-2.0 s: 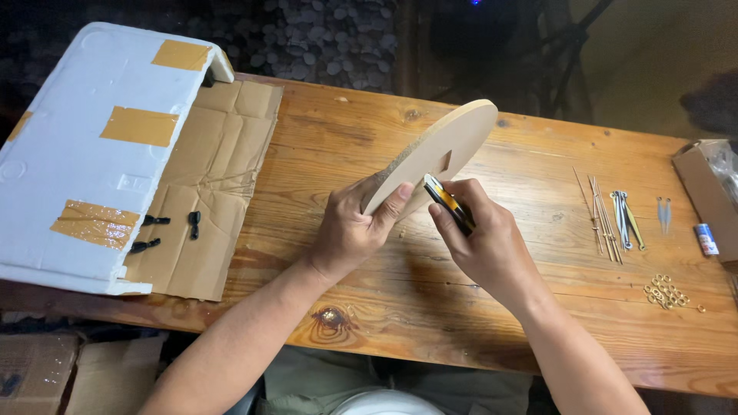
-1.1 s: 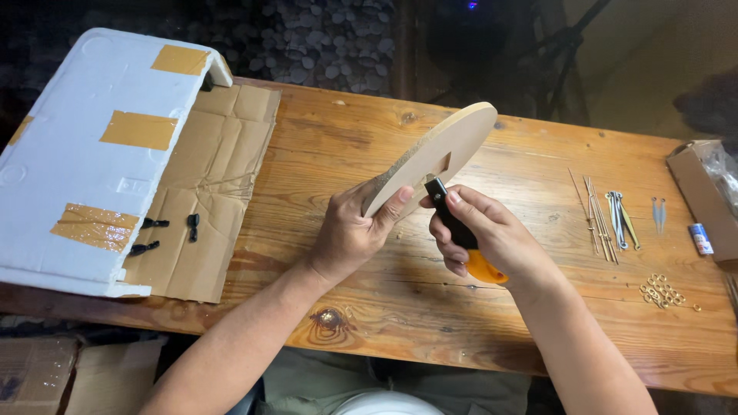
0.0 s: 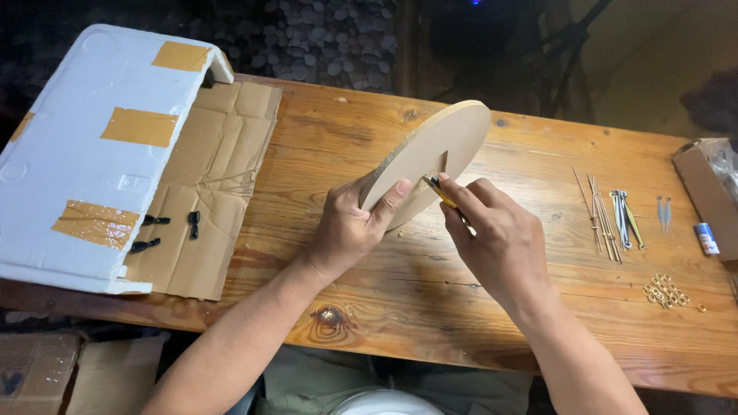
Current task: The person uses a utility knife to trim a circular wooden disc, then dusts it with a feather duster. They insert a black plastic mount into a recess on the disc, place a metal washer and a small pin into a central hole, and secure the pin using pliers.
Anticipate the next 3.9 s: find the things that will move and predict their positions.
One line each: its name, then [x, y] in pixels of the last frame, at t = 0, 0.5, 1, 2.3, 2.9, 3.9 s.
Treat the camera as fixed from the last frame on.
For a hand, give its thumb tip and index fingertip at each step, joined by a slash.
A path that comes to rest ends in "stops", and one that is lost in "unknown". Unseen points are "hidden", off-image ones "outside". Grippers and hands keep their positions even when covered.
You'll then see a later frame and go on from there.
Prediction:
round wooden disc: [430, 163] [427, 162] [427, 160] [416, 157] [397, 145] [363, 132]
yellow and black utility knife: [449, 202] [439, 183] [455, 204] [479, 225] [480, 172] [637, 293]
left hand: [412, 180]/[400, 195] [410, 179]/[397, 197] [410, 178]/[398, 193] [386, 169]/[383, 183] [365, 142]/[366, 162] [328, 134]/[329, 121]
right hand: [452, 204]/[442, 187] [457, 198]/[442, 181] [448, 205]/[443, 183] [459, 191]/[441, 193] [468, 184]/[482, 167] [616, 296]/[630, 275]

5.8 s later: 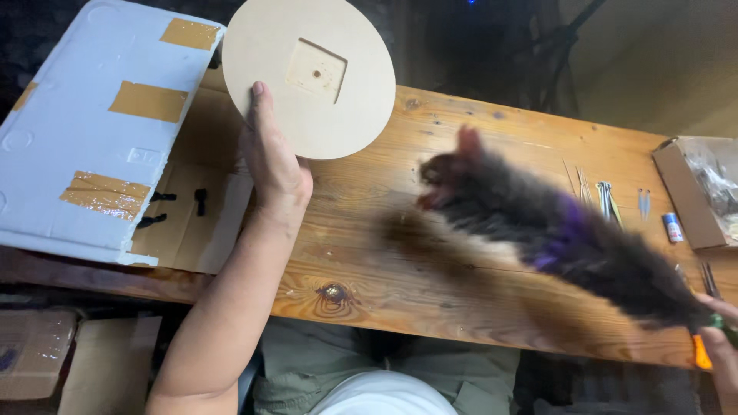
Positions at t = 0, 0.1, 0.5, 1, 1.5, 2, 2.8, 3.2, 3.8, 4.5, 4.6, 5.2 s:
round wooden disc: [309, 74] [304, 72] [301, 73] [310, 76] [298, 76] [299, 50] [306, 28] [310, 35] [328, 74] [338, 88] [346, 76] [335, 93]
feather duster with green handle: [571, 240] [521, 271] [468, 253] [475, 115] [485, 62] [438, 85] [412, 137] [474, 109] [459, 98] [459, 91] [388, 148] [463, 97]
left hand: [256, 87]/[266, 67] [254, 86]/[264, 67] [251, 86]/[264, 65] [260, 87]/[273, 68] [258, 84]/[272, 71] [277, 51]/[294, 66] [294, 33]/[299, 48] [294, 33]/[300, 58] [276, 44]/[288, 61] [274, 57]/[295, 67] [273, 60]/[300, 65] [279, 67]/[303, 67]
right hand: [588, 231]/[540, 183] [664, 341]/[654, 306] [599, 311]/[591, 275] [549, 188]/[559, 170] [529, 124]/[534, 118] [505, 213]/[496, 175] [495, 226]/[482, 195] [511, 237]/[505, 196] [509, 208]/[496, 177] [511, 213]/[499, 182] [501, 229]/[488, 193] [521, 231]/[515, 192]

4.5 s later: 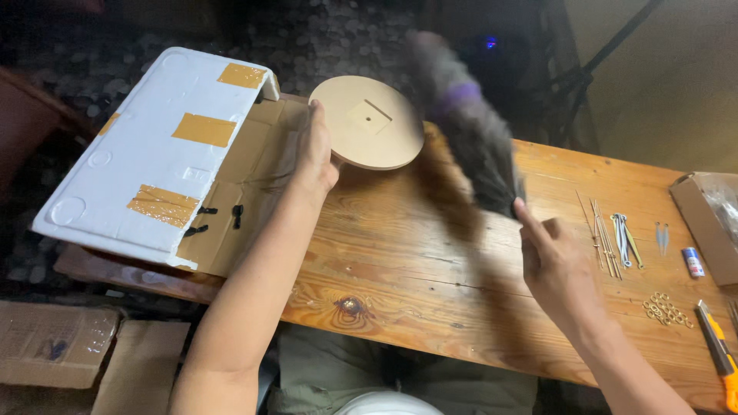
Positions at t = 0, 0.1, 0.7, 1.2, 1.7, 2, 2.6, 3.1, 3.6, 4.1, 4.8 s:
round wooden disc: [367, 122] [374, 113] [363, 126] [297, 67] [357, 97] [428, 158] [410, 200] [385, 209] [385, 209] [385, 209] [391, 203]
feather duster with green handle: [473, 127] [408, 175] [479, 132] [434, 240] [505, 118] [544, 137] [531, 168] [466, 209] [411, 281] [453, 211] [466, 140]
left hand: [313, 97]/[330, 105] [313, 99]/[334, 103] [318, 104]/[337, 104] [217, 48]/[252, 35] [333, 95]/[330, 82] [398, 179]/[428, 164] [374, 236]/[403, 187] [346, 244]/[354, 183] [316, 172]/[302, 171] [344, 193]/[345, 183] [365, 182]/[343, 172]
right hand: [524, 239]/[512, 209] [515, 255]/[501, 219] [534, 258]/[528, 220] [546, 303]/[534, 282] [541, 201]/[538, 186] [575, 222]/[564, 221] [587, 270]/[579, 258] [562, 306]/[556, 280] [551, 346]/[530, 303] [555, 281]/[546, 250] [475, 207]/[482, 202]

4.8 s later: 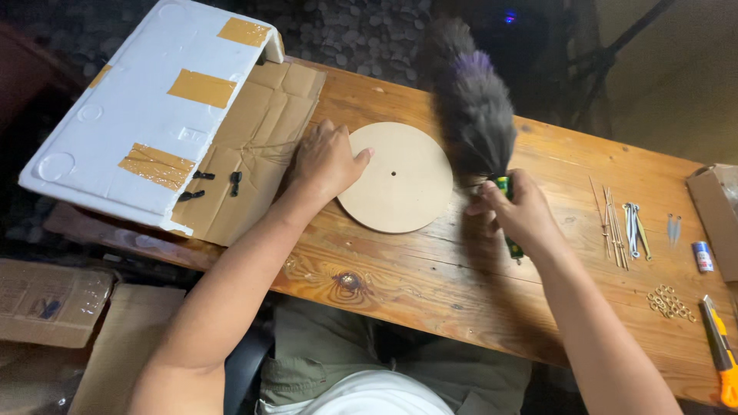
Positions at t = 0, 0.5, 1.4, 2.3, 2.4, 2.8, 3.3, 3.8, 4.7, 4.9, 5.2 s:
round wooden disc: [394, 176] [396, 160] [302, 43] [348, 68] [346, 68] [345, 57] [375, 77] [416, 95] [416, 134] [400, 116] [372, 104]
feather duster with green handle: [479, 113] [468, 91] [426, 260] [450, 117] [433, 146] [429, 168] [408, 125] [529, 50] [478, 58] [458, 52] [373, 65]
left hand: [369, 154]/[345, 143] [372, 116]/[362, 107] [220, 25]/[239, 20] [295, 65]/[311, 54] [295, 66]/[309, 53] [293, 64]/[311, 50] [318, 75]/[335, 67] [365, 67]/[371, 71] [374, 110]/[381, 110] [359, 87]/[365, 82] [327, 60]/[344, 56]
right hand: [482, 186]/[490, 181] [464, 178]/[473, 172] [547, 303]/[559, 298] [512, 236]/[516, 198] [514, 243]/[516, 204] [525, 263]/[526, 222] [489, 241]/[491, 203] [497, 137]/[503, 138] [475, 165]/[485, 154] [476, 165]/[483, 146] [457, 177]/[453, 162]

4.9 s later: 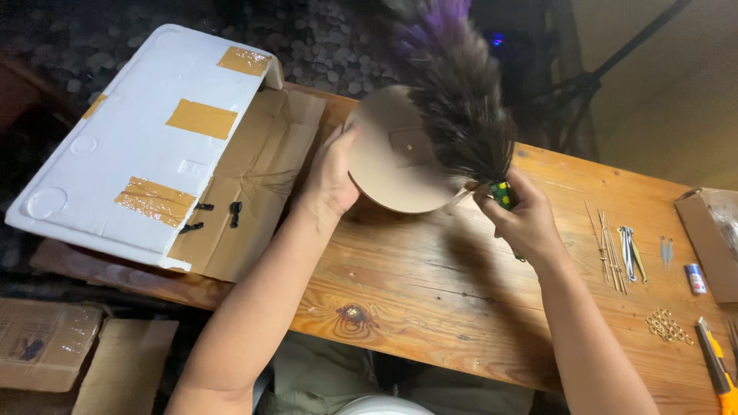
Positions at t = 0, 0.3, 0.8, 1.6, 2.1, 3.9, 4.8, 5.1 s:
round wooden disc: [405, 150] [376, 141] [367, 106] [361, 105] [372, 110] [422, 152] [456, 179] [454, 179]
feather duster with green handle: [459, 86] [381, 96] [532, 82] [487, 145] [499, 129] outside stops
left hand: [362, 120]/[366, 113] [330, 94]/[346, 88] [299, 92]/[315, 82] [298, 102]/[316, 83] [305, 103]/[330, 87] [384, 117]/[390, 126] [427, 153]/[427, 177] [423, 149]/[428, 169]
right hand: [477, 195]/[484, 176] [460, 206]/[455, 192] [513, 191]/[515, 156] [515, 281]/[511, 239] [513, 271]/[513, 231] [670, 217]/[687, 200] [459, 174]/[521, 143] [465, 167]/[518, 142]

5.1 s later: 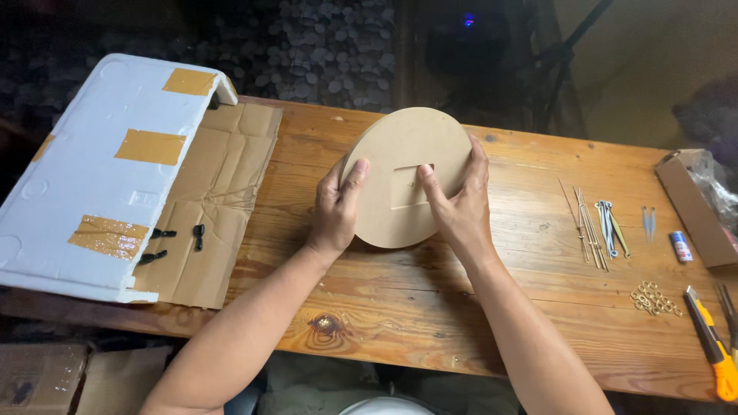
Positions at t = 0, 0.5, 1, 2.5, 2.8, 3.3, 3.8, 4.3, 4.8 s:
round wooden disc: [407, 178] [405, 174] [396, 174] [404, 173] [406, 173] [401, 173] [392, 175] [394, 173] [406, 183]
left hand: [365, 153]/[375, 172] [369, 157]/[352, 135] [374, 172]/[335, 132] [371, 177]/[333, 117] [370, 186]/[331, 115] [369, 197]/[314, 117] [369, 188]/[303, 120] [363, 174]/[320, 123] [354, 152]/[359, 147]
right hand: [419, 164]/[473, 131] [429, 162]/[474, 129] [436, 165]/[463, 134] [445, 170]/[473, 144] [445, 171]/[476, 142] [436, 180]/[470, 147] [423, 191]/[453, 158] [431, 182]/[462, 148] [466, 164]/[474, 149]

